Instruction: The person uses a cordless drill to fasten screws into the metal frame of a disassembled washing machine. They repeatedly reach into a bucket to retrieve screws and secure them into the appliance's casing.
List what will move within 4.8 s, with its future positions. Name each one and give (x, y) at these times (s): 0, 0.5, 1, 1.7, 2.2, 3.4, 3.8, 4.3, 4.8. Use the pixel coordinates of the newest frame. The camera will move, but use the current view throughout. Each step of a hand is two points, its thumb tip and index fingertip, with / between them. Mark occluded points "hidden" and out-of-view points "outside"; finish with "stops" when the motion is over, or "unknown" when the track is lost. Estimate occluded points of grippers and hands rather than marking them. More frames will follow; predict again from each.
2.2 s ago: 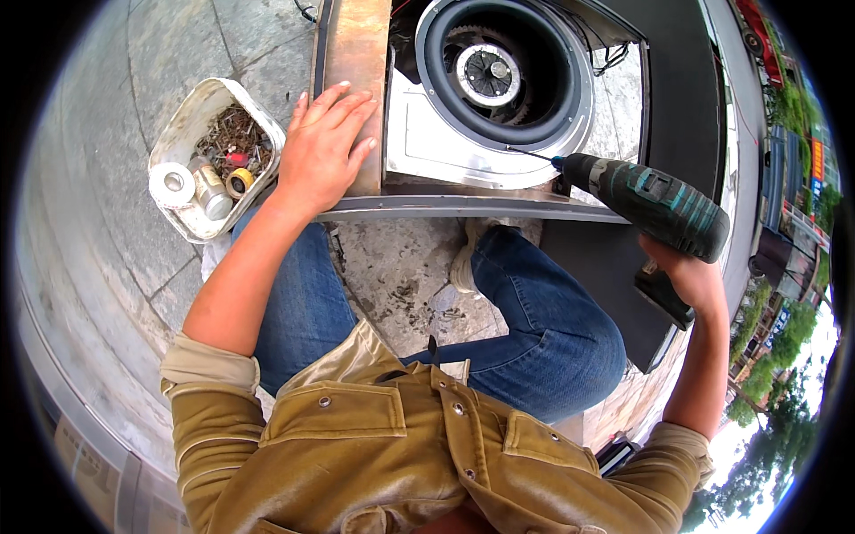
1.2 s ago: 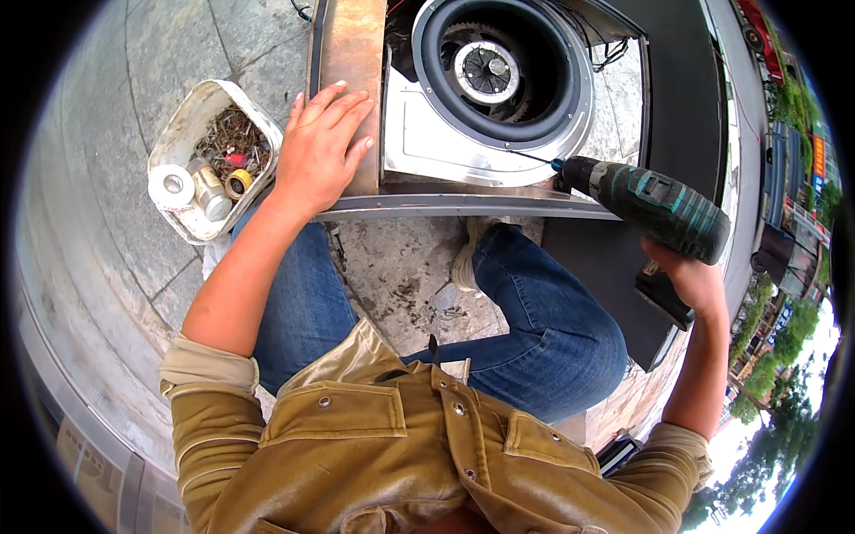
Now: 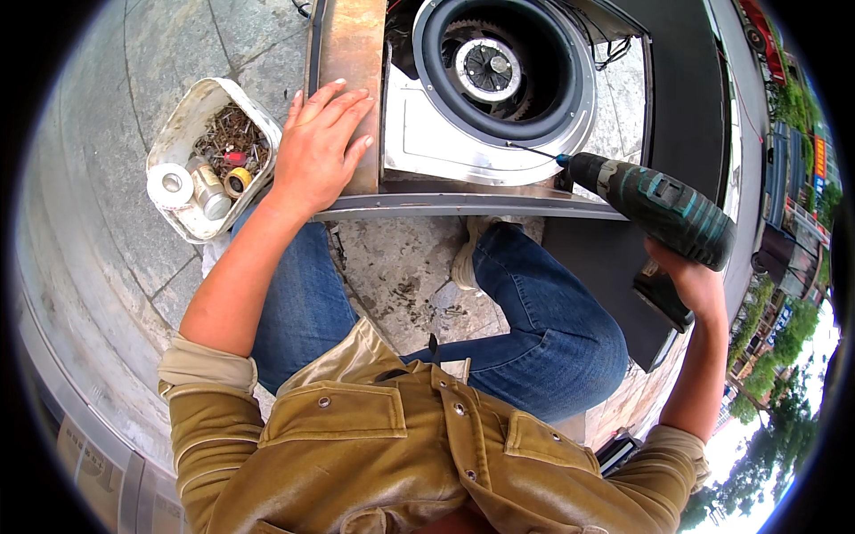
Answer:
black and teal cordless drill: (667, 215) (666, 215) (667, 216) (668, 215) (672, 220) (729, 232) stops
right hand: (650, 247)/(653, 224) (651, 247)/(655, 225) (653, 249)/(656, 225) (652, 247)/(655, 224) (656, 253)/(661, 229) (703, 257)/(678, 242) (697, 260)/(672, 249) (694, 271)/(668, 250) (693, 273)/(666, 252)

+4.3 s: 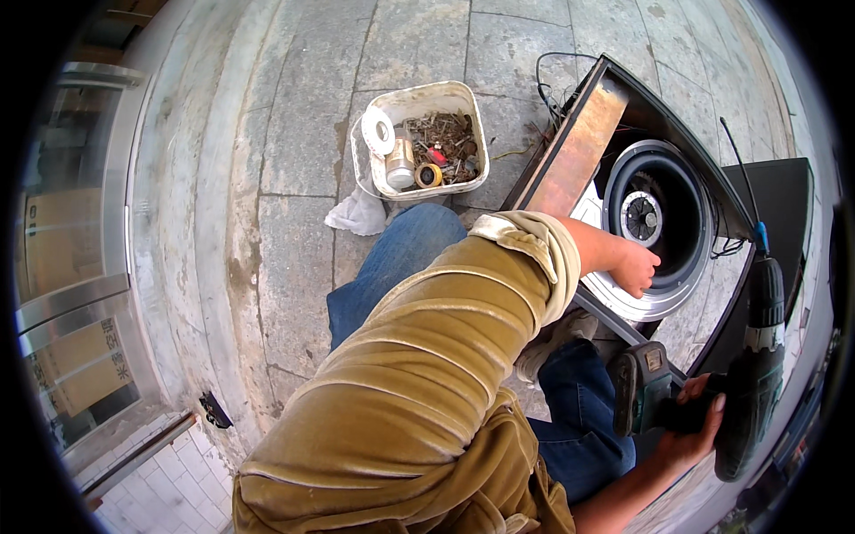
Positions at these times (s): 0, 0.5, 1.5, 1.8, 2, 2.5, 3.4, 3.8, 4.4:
black and teal cordless drill: (748, 380) (748, 381) (742, 385) (744, 381) (745, 375) (743, 361) (736, 353) (734, 347) (731, 347)
left hand: (628, 281)/(631, 282) (630, 282)/(632, 280) (629, 285)/(630, 281) (628, 275)/(629, 272) (641, 263)/(644, 256) (413, 120)/(419, 101) (423, 148)/(428, 139) (453, 183)/(463, 153) (439, 146)/(449, 130)
right hand: (720, 399)/(707, 385) (719, 402)/(706, 387) (712, 406)/(700, 389) (713, 401)/(700, 386) (715, 398)/(702, 383) (706, 396)/(698, 370) (701, 390)/(694, 373) (700, 382)/(692, 368) (698, 383)/(697, 362)

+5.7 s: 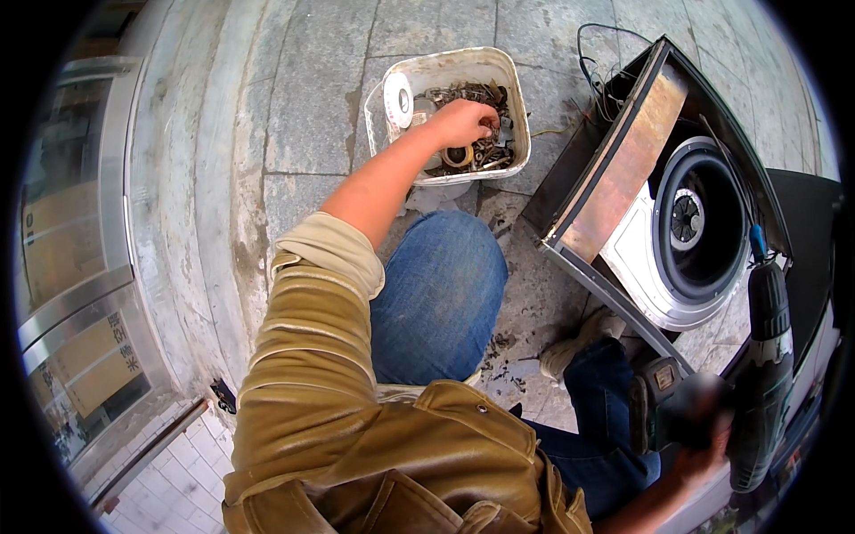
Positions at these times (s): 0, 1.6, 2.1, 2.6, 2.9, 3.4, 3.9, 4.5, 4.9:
black and teal cordless drill: (760, 387) (757, 385) (755, 387) (754, 390) (753, 390) (754, 392) (714, 397) (704, 394) (722, 418)
small metal screw: hidden hidden hidden hidden hidden hidden (546, 115) (584, 141) (644, 151)
left hand: (483, 135)/(493, 123) (469, 113)/(480, 107) (478, 111)/(479, 103) (472, 105)/(475, 101) (479, 114)/(489, 109) (476, 118)/(483, 117) (524, 107)/(539, 106) (567, 133)/(590, 135) (629, 137)/(651, 133)
right hand: (723, 430)/(724, 398) (711, 429)/(718, 405) (706, 434)/(717, 407) (704, 432)/(721, 407) (700, 433)/(720, 408) (714, 426)/(716, 403) (687, 419)/(691, 405) (660, 426)/(676, 399) (693, 443)/(697, 412)

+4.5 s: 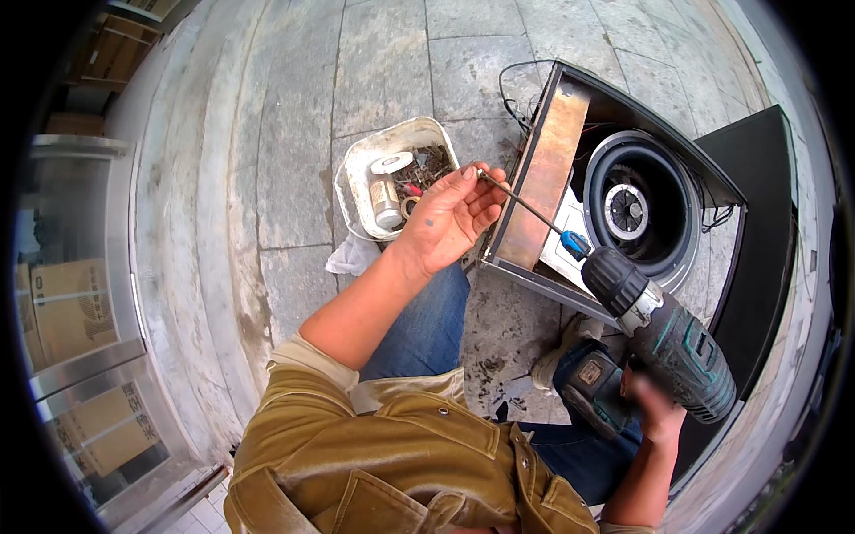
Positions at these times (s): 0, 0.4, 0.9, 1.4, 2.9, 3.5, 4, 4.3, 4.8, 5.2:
black and teal cordless drill: (661, 344) (689, 361) (732, 391) (718, 350) (723, 334) (715, 328) (717, 324) stops
small metal screw: (480, 174) (526, 165) (640, 278) (630, 276) (626, 270) stops
left hand: (466, 172)/(482, 168) (507, 160)/(532, 150) (548, 256)/(563, 222) (550, 256)/(562, 222) (551, 258)/(561, 224) stops
right hand: (625, 384)/(636, 358) (663, 389)/(664, 365) (711, 414)/(720, 402) (698, 373)/(708, 354) (703, 359)/(712, 341) (698, 355)/(707, 328) (701, 351)/(709, 325) (703, 352)/(709, 327) (705, 351)/(710, 333) (705, 354)/(710, 337)

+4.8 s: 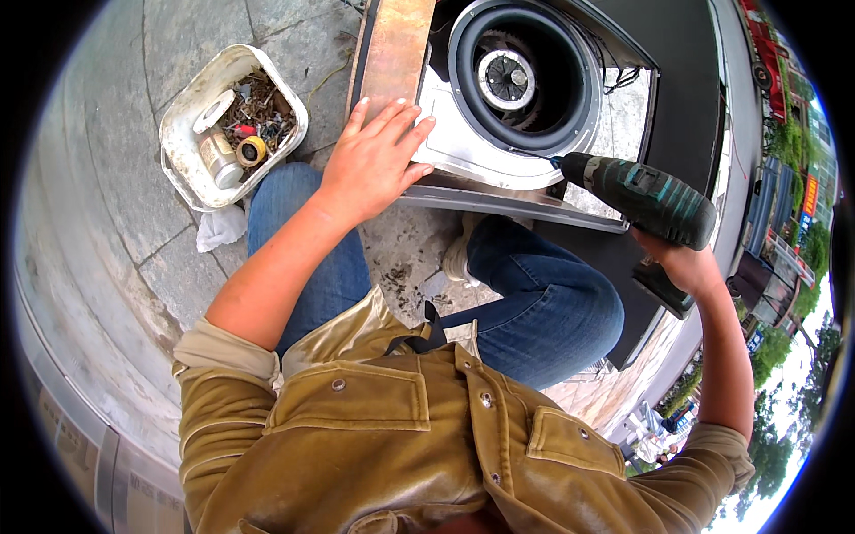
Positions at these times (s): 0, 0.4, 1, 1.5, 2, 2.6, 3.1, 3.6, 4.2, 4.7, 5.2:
right hand: (637, 235)/(639, 212) (637, 237)/(639, 216) (636, 240)/(639, 222) (637, 242)/(640, 221) (639, 237)/(643, 228) (640, 237)/(643, 230) (640, 235)/(643, 238) (638, 236)/(641, 240) (638, 237)/(641, 235) stops

